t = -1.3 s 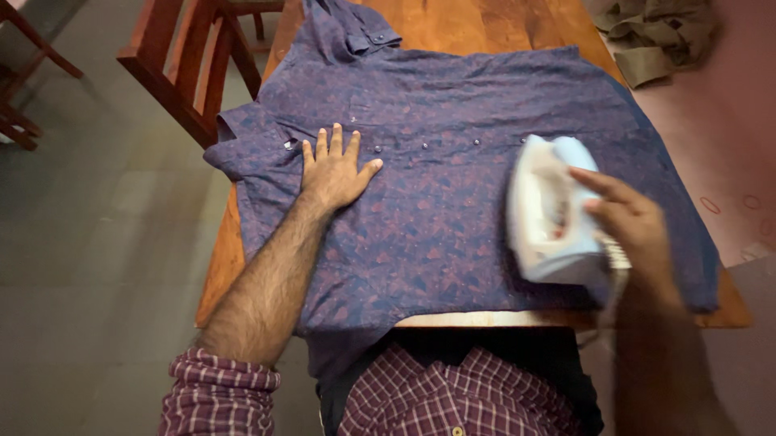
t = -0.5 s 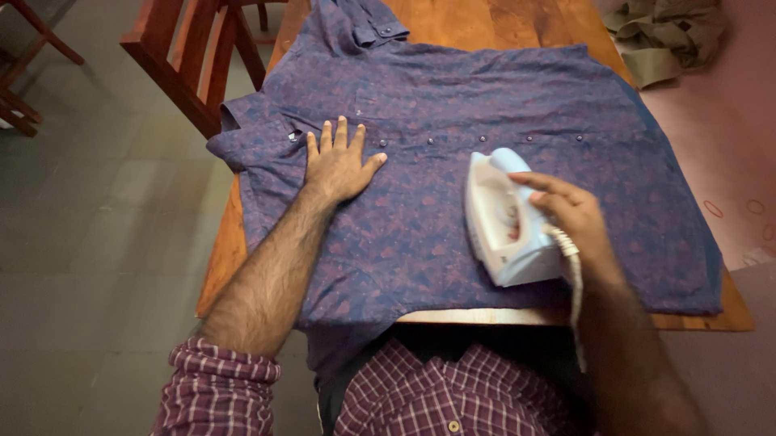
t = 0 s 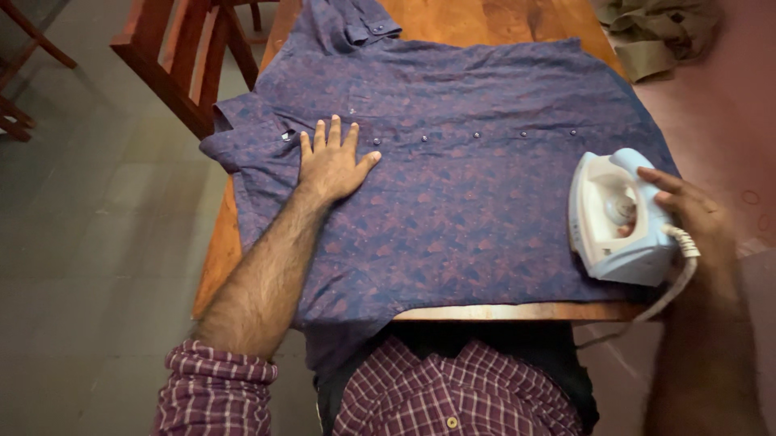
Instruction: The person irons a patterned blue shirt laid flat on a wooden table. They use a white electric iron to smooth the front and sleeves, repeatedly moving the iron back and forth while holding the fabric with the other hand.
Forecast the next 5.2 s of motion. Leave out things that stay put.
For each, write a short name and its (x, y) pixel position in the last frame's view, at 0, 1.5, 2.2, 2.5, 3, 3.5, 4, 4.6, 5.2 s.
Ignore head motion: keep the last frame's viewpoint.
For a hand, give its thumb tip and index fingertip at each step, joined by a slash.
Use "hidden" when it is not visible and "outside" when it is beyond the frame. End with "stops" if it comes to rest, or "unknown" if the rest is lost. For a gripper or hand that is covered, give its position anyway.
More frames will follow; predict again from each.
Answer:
white and light blue electric iron: (620, 219) (459, 223) (597, 228) (637, 235) (556, 213) (431, 230) (552, 218) (654, 224) (488, 218)
right hand: (664, 200)/(642, 177) (473, 202)/(452, 181) (636, 210)/(615, 186) (683, 218)/(661, 194) (594, 196)/(577, 171) (441, 208)/(418, 187) (585, 203)/(564, 178) (707, 212)/(686, 192) (512, 201)/(492, 177)

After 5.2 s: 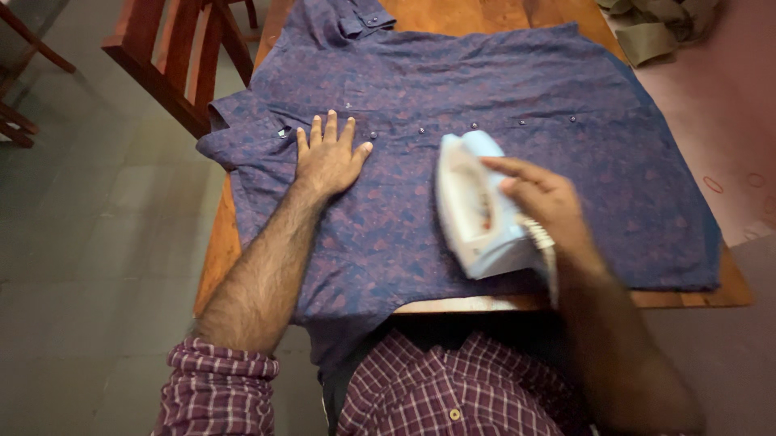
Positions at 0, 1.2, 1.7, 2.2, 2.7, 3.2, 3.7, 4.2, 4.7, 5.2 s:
white and light blue electric iron: (484, 207) (643, 207) (620, 208) (437, 218) (527, 206) (631, 206) (578, 196) (402, 223) (495, 209) (619, 206)
right hand: (507, 189)/(487, 166) (693, 185)/(669, 171) (660, 181)/(647, 165) (450, 191)/(428, 173) (552, 183)/(533, 166) (677, 180)/(656, 165) (621, 182)/(600, 157) (406, 200)/(383, 179) (517, 189)/(496, 165) (661, 185)/(639, 165)

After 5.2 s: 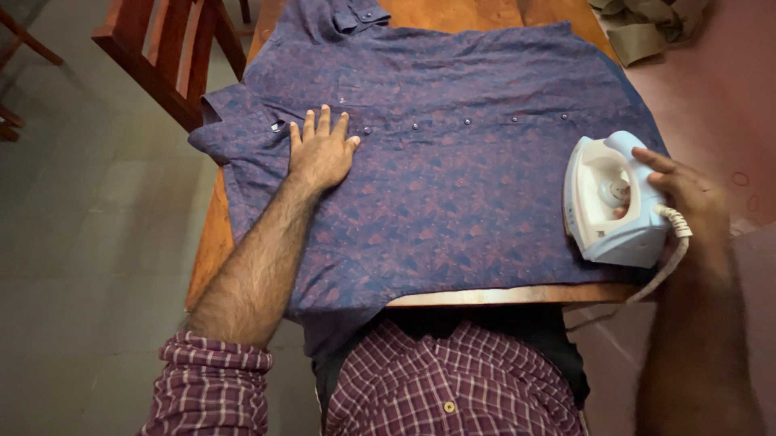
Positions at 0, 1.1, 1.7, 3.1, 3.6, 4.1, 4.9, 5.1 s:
white and light blue electric iron: (614, 201) (427, 209) (549, 193) (480, 197) (450, 210) (580, 195) (645, 200) (614, 196)
right hand: (656, 179)/(634, 160) (441, 185)/(416, 166) (581, 173)/(561, 150) (515, 181)/(491, 157) (469, 189)/(443, 167) (624, 174)/(603, 155) (699, 182)/(680, 160) (664, 175)/(647, 157)

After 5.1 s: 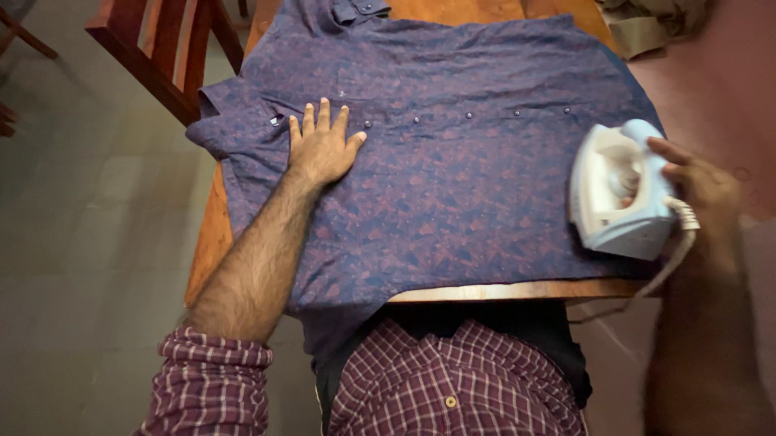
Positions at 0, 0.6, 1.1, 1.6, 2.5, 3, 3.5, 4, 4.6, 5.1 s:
white and light blue electric iron: (621, 191) (409, 214) (493, 200) (614, 188) (664, 195) (441, 205) (355, 212) (440, 191) (552, 186) (635, 188)
left hand: (364, 137)/(343, 107) (361, 133)/(343, 108) (366, 137)/(344, 108) (365, 137)/(344, 107) (365, 138)/(343, 109) (346, 110)/(336, 97) (266, 80)/(303, 103) (308, 93)/(316, 111) stops
right hand: (672, 171)/(654, 152) (420, 189)/(392, 170) (520, 178)/(493, 156) (666, 158)/(644, 155) (716, 176)/(703, 153) (468, 186)/(442, 158) (353, 186)/(327, 168) (459, 171)/(433, 149) (586, 166)/(564, 143) (690, 173)/(669, 152)

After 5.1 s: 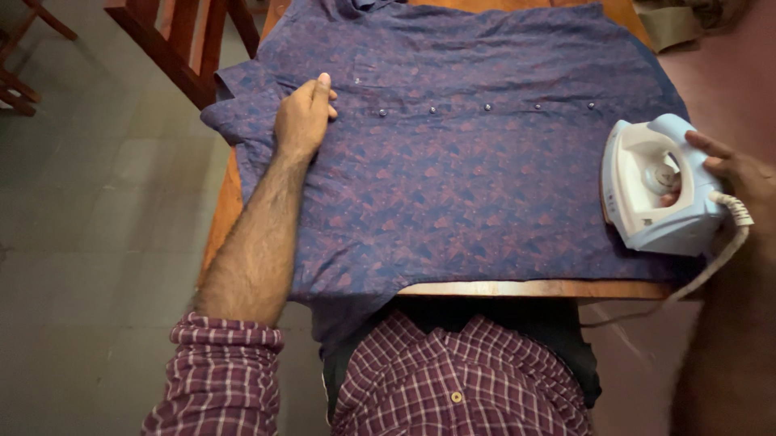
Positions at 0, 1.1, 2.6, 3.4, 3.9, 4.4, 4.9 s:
white and light blue electric iron: (657, 187) (397, 204) (650, 199) (444, 190) (413, 203) (539, 193) (629, 196)
right hand: (717, 173)/(696, 151) (404, 178)/(379, 158) (709, 170)/(686, 162) (468, 175)/(450, 148) (422, 178)/(398, 163) (573, 169)/(554, 150) (684, 174)/(664, 156)

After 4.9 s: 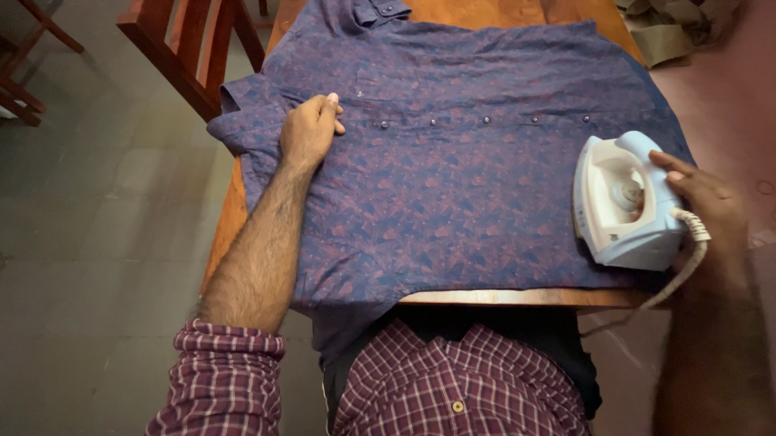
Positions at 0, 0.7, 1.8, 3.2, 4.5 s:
white and light blue electric iron: (624, 202) (679, 207) (395, 211) (341, 188) (340, 199)
left hand: (332, 96)/(338, 112) (334, 97)/(338, 113) (307, 86)/(330, 110) (270, 96)/(282, 116) (268, 195)/(259, 144)
right hand: (677, 181)/(657, 163) (732, 179)/(720, 164) (400, 198)/(374, 148) (313, 174)/(324, 147) (311, 191)/(323, 161)

